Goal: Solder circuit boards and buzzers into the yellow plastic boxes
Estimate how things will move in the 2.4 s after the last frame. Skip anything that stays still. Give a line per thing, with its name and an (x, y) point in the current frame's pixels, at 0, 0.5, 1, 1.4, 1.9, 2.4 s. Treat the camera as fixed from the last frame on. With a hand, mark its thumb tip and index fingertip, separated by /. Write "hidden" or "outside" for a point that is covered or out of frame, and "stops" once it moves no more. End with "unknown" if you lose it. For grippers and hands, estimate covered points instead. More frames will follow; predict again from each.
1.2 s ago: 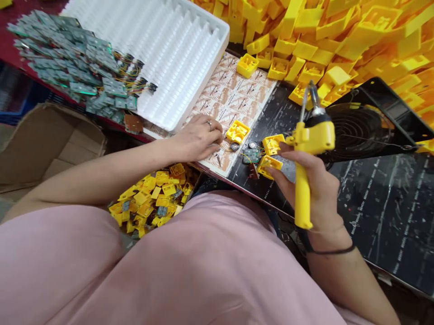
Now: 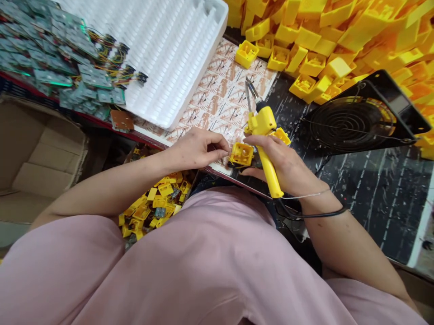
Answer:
yellow soldering gun: (263, 140) (360, 188) (290, 194) (287, 194) (306, 194) (312, 191)
right hand: (242, 166)/(241, 141) (394, 210)/(376, 170) (283, 197)/(287, 198) (278, 198)/(290, 201) (308, 203)/(303, 203) (299, 192)/(322, 170)

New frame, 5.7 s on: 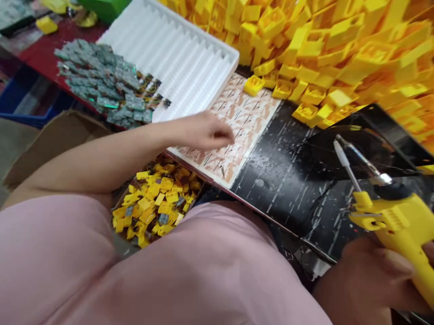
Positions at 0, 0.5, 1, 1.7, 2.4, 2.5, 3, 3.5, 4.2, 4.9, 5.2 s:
yellow soldering gun: hidden hidden hidden (325, 210) (313, 196) (305, 197) (308, 189) (324, 193) (314, 185) (288, 157) (290, 151)
yellow plastic box: (254, 86) (268, 81) (244, 173) (242, 170) (239, 169) (239, 170) (244, 172) (250, 173) stops
yellow plastic box: hidden hidden (266, 160) (271, 176) (257, 190) (257, 190) (261, 187) (269, 183) stops
yellow plastic box: hidden hidden (261, 182) (291, 198) (281, 205) (281, 205) (283, 197) (290, 194) (287, 192) (290, 192) (291, 191)
green circuit board with buzzer: hidden hidden hidden hidden hidden hidden hidden hidden (176, 108) (253, 168) (253, 160)
left hand: (226, 143)/(230, 146) (270, 94)/(272, 82) (255, 160)/(273, 158) (273, 167)/(271, 166) (229, 174)/(251, 169) (229, 177)/(255, 165) (257, 193)/(270, 178) (195, 119)/(196, 126) (189, 87)/(188, 89) (245, 146)/(233, 149) (219, 140)/(225, 137)

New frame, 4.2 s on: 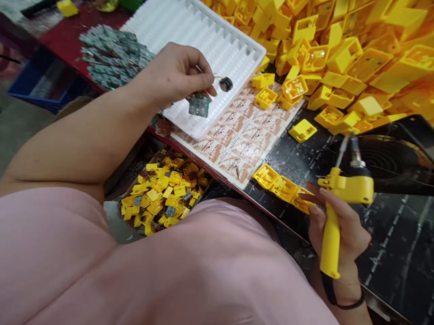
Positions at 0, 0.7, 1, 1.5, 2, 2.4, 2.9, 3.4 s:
yellow soldering gun: (338, 197) (313, 165) (316, 159) (297, 171) (343, 205) (391, 242) (318, 224) hidden
green circuit board with buzzer: (199, 105) (273, 173) (273, 164) (263, 171) hidden hidden hidden hidden
green circuit board with buzzer: hidden hidden (237, 139) (216, 134) stops
left hand: (214, 85)/(213, 87) (266, 149)/(251, 151) (236, 140)/(242, 138) (273, 161)/(261, 164) (255, 164)/(252, 166) (254, 167)/(254, 168) (261, 165)/(258, 165) (262, 164)/(257, 165)
right hand: (300, 203)/(324, 191) (272, 176)/(290, 170) (274, 169)/(292, 163) (261, 177)/(265, 171) unknown

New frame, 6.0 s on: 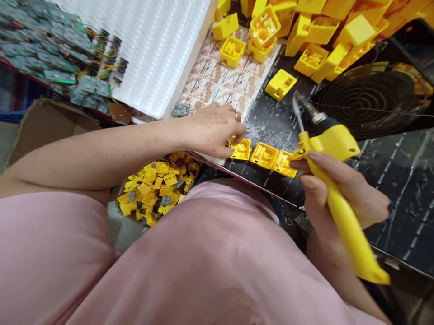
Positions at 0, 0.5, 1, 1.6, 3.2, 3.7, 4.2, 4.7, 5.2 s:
yellow soldering gun: hidden (251, 139) (286, 150) (279, 146) hidden (280, 143) (317, 159) outside (303, 204)
yellow plastic box: (240, 148) (230, 146) (230, 146) (231, 144) hidden hidden hidden hidden hidden
yellow plastic box: (264, 155) (264, 156) (264, 157) (251, 154) (254, 159) (233, 142) (251, 156) (254, 152) (254, 152)
yellow plastic box: (286, 163) (286, 163) hidden hidden hidden (253, 155) (281, 173) (293, 167) (293, 167)
left hand: (229, 145)/(232, 141) (195, 111)/(196, 116) (204, 113)/(211, 113) (235, 148)/(236, 147) (247, 167)/(250, 162) (222, 146)/(219, 148) (237, 145)/(237, 147) (241, 143)/(236, 145) (240, 146)/(233, 149)

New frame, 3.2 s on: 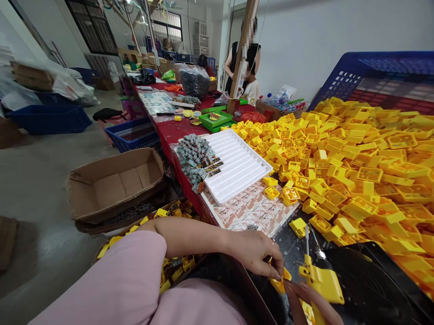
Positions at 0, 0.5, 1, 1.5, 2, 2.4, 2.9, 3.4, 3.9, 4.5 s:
yellow soldering gun: hidden (305, 276) (342, 312) outside outside outside outside outside stops
yellow plastic box: (281, 278) (267, 250) (277, 273) (284, 271) stops
yellow plastic box: hidden (278, 274) (309, 314) (320, 311) stops
left hand: (274, 283)/(277, 279) (257, 248)/(255, 248) (267, 254)/(267, 256) (270, 254)/(264, 253) (269, 256)/(261, 256) (270, 257)/(261, 257) (269, 258)/(262, 257) (269, 258)/(262, 257) (269, 258)/(262, 258) (272, 255)/(267, 256)

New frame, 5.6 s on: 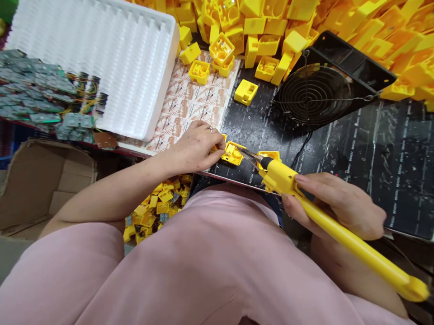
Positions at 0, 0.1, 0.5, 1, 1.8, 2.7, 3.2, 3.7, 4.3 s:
yellow soldering gun: (289, 188) (280, 188) (268, 190) (282, 191) (283, 187) (282, 184) (273, 183) (279, 185) (286, 186)
right hand: (278, 188)/(287, 179) (273, 190)/(283, 185) (263, 197)/(269, 202) (274, 193)/(283, 187) (276, 186)/(288, 193) (276, 186)/(289, 195) (263, 184)/(275, 187) (273, 187)/(283, 195) (280, 186)/(304, 165)

